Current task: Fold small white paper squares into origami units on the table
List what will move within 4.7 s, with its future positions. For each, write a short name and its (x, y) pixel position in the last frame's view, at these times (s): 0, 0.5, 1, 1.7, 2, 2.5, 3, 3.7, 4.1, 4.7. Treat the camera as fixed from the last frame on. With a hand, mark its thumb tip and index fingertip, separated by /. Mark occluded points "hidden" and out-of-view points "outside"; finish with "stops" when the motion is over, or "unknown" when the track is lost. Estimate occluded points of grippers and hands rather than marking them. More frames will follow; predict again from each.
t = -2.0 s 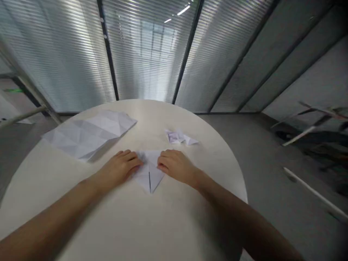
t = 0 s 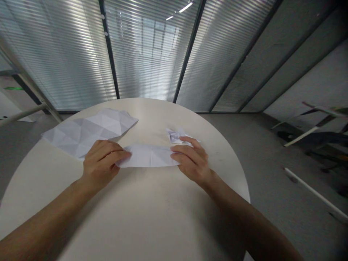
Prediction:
white folded origami paper: (150, 157) (149, 156) (148, 154) (151, 154) (151, 153) (153, 152) (141, 145) (147, 153) (148, 154) (152, 160)
left hand: (122, 154)/(129, 155) (133, 167)/(134, 168) (132, 158)/(138, 149) (137, 169)/(143, 165) (142, 170)/(145, 159) (136, 163)/(141, 159) (138, 154)/(135, 157) (147, 161)/(143, 166) (143, 162)/(140, 170) (135, 157)/(131, 161)
right hand: (176, 155)/(170, 161) (164, 168)/(162, 169) (165, 158)/(158, 150) (172, 165)/(167, 166) (170, 162)/(168, 163) (171, 155)/(164, 155) (145, 171)/(146, 147) (149, 164)/(151, 145) (153, 161)/(158, 141) (163, 152)/(159, 149)

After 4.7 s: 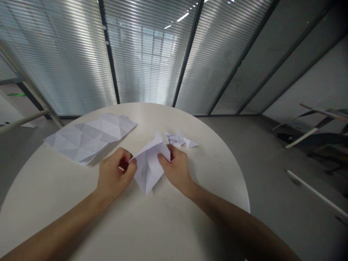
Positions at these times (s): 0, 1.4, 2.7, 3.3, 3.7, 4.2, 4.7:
white folded origami paper: (150, 163) (149, 170) (149, 167) (151, 165) (150, 162) (153, 178) (153, 182)
left hand: (134, 161)/(130, 164) (134, 175)/(147, 171) (149, 192)/(151, 181) (149, 190)/(153, 177) (141, 169)/(144, 162) (142, 173)/(148, 156) (151, 177)/(152, 156)
right hand: (161, 155)/(158, 153) (159, 178)/(151, 178) (167, 177)/(153, 167) (168, 166)/(153, 163) (159, 158)/(160, 160) (158, 168)/(156, 160) (154, 170)/(147, 171)

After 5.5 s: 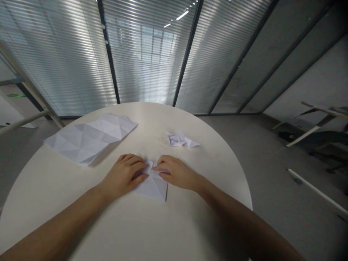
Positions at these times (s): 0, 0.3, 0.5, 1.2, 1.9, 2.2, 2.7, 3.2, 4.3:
white folded origami paper: (154, 181) (154, 181) (156, 181) (154, 171) (152, 171) (152, 167) (151, 168) (152, 173) (152, 163)
left hand: (146, 175)/(148, 168) (146, 176)/(149, 170) (147, 180)/(148, 173) (146, 197)/(155, 180) (141, 168)/(143, 170) (140, 164)/(143, 157) (137, 163)/(146, 155) (143, 167)/(147, 160) (141, 166)/(145, 161)
right hand: (160, 173)/(152, 172) (161, 173)/(158, 162) (162, 169)/(160, 160) (162, 188)/(155, 168) (162, 167)/(163, 168) (163, 162)/(161, 153) (161, 160)/(160, 152) (162, 167)/(158, 158) (164, 161)/(161, 155)

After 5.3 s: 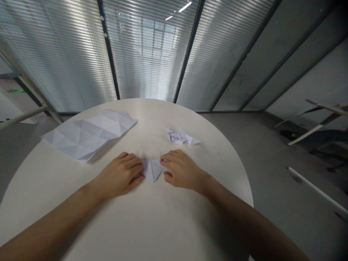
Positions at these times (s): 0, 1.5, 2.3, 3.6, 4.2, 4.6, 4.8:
white folded origami paper: (152, 169) (152, 173) (145, 158) (148, 164) (148, 164) (149, 167) (150, 167)
left hand: (143, 176)/(143, 172) (146, 181)/(155, 163) (138, 156)/(134, 163) (151, 175)/(144, 162) (143, 163)/(143, 156) (139, 166)/(148, 166) (140, 174)/(148, 170)
right hand: (165, 173)/(162, 167) (161, 173)/(156, 168) (154, 158)/(157, 166) (145, 174)/(149, 160) (156, 163)/(152, 154) (164, 166)/(153, 165) (164, 172)/(154, 169)

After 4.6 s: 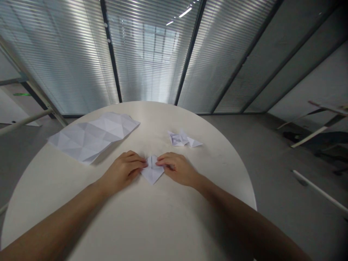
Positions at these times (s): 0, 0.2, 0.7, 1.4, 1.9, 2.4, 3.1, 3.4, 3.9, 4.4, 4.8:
left hand: (142, 168)/(150, 167) (143, 175)/(150, 172) (146, 177)/(149, 173) (145, 164)/(141, 160) (146, 166)/(147, 159) (145, 162)/(145, 160) (144, 173)/(148, 174) (145, 167)/(146, 167) (143, 166)/(144, 166) (140, 173)/(143, 176) (147, 176)/(141, 176)
right hand: (167, 167)/(156, 167) (166, 174)/(156, 171) (161, 177)/(159, 173) (161, 163)/(163, 159) (162, 166)/(158, 160) (160, 160)/(158, 156) (165, 172)/(161, 173) (163, 165)/(161, 166) (163, 164)/(160, 164) (163, 177)/(161, 177) (157, 188)/(160, 176)

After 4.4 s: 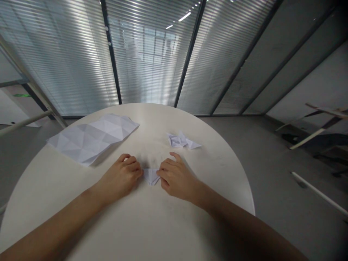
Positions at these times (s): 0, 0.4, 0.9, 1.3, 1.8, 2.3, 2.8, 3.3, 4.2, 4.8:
white folded origami paper: (151, 175) (152, 175) (151, 169) (146, 170) (149, 165) (150, 164) (148, 165) (150, 172) (150, 176) (150, 175)
left hand: (139, 174)/(141, 178) (146, 177)/(140, 178) (142, 170)/(144, 171) (143, 163)/(142, 167) (145, 164)/(145, 158) (151, 175)/(150, 154) (152, 173)/(151, 154) (147, 170)/(155, 161) (148, 186)/(153, 175) (147, 173)/(143, 174)
right hand: (162, 178)/(160, 179) (155, 190)/(158, 178) (156, 171)/(155, 170) (150, 172)/(152, 169) (153, 164)/(154, 166) (152, 164)/(155, 163) (150, 169)/(149, 158) (156, 169)/(148, 163) (152, 183)/(151, 178) (154, 173)/(160, 176)

